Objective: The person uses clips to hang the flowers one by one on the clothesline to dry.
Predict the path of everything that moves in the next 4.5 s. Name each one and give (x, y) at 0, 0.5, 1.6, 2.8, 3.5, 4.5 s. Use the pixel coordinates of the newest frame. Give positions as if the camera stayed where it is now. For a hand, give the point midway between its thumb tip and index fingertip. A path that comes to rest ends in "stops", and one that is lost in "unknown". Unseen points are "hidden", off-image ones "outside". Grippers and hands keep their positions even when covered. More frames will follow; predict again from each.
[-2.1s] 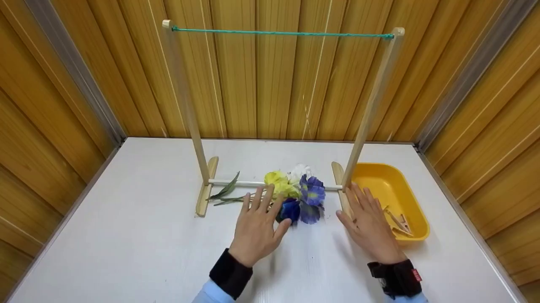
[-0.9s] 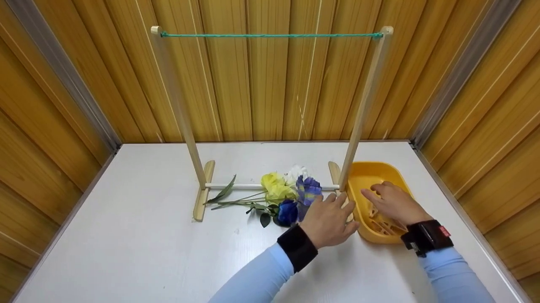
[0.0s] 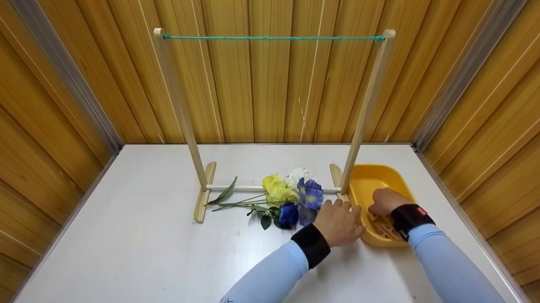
beige clothespin with hook: hidden hidden (333, 202) (314, 202) (314, 203) (320, 204)
left hand: (365, 220) (361, 213) (334, 211) (317, 212) (316, 218) (250, 200)
right hand: (379, 212) (375, 210) (335, 204) (319, 208) (316, 209) (321, 208)

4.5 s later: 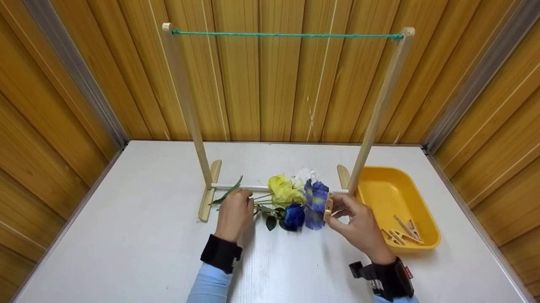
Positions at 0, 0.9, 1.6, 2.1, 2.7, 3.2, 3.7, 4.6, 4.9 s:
white artificial flower: (304, 177) (303, 176) (305, 175) (307, 165) (321, 162) (340, 171) (356, 185) (354, 244) (354, 245)
beige clothespin with hook: (328, 207) (328, 207) (328, 205) (330, 204) (340, 202) (351, 198) (355, 199) (348, 200) (346, 201)
left hand: (256, 201) (241, 211) (243, 204) (245, 194) (248, 194) (256, 203) (271, 219) (271, 243) (270, 245)
right hand: (329, 212) (330, 213) (330, 213) (332, 213) (340, 209) (352, 207) (354, 209) (348, 208) (346, 208)

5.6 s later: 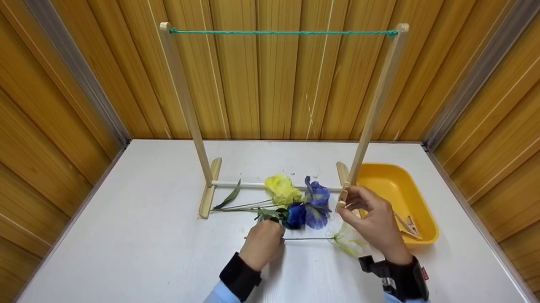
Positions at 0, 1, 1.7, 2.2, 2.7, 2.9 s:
white artificial flower: (348, 240) (341, 240) (323, 239) (312, 236) (309, 225) (312, 220)
beige clothespin with hook: (343, 197) (340, 198) (342, 197) (343, 196) (345, 192) (347, 185)
left hand: (282, 242) (284, 237) (283, 211) (294, 189) (306, 175) (313, 170)
right hand: (343, 204) (340, 204) (342, 204) (345, 204) (345, 200) (347, 193)

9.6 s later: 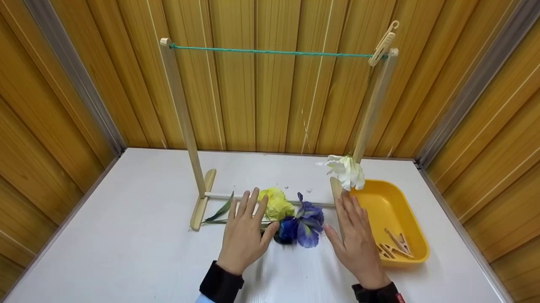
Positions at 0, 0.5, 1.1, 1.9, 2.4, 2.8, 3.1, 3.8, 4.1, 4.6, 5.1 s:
beige clothespin with hook: (386, 251) (386, 251) hidden hidden hidden (377, 248) (376, 247) (373, 232) (368, 224) (339, 229) (329, 227)
left hand: (276, 212) (280, 217) (291, 223) (337, 237) (360, 251) (364, 256) (362, 255) (357, 248) (355, 241) (343, 238) (333, 235)
right hand: (336, 214) (338, 218) (353, 216) (384, 234) (380, 246) (380, 248) (379, 249) (378, 229) (372, 220) (344, 224) (333, 227)

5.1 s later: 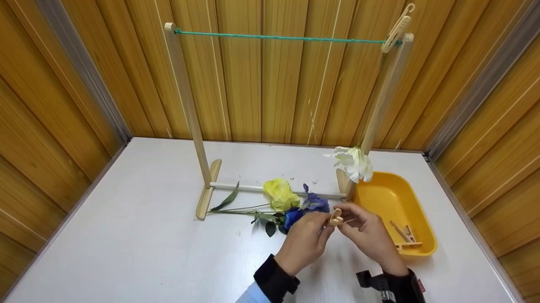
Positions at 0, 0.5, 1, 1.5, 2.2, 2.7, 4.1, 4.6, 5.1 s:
dark blue artificial rose: (292, 219) (292, 219) (292, 219) (292, 219) (290, 222) (290, 224) (331, 241) (338, 244) (331, 232)
beige clothespin with hook: (335, 219) (336, 217) (339, 217) (340, 217) (339, 218) (341, 216) stops
left hand: (339, 226) (339, 229) (309, 220) (264, 213) (263, 221) (265, 218) (293, 234) (304, 243) (296, 241)

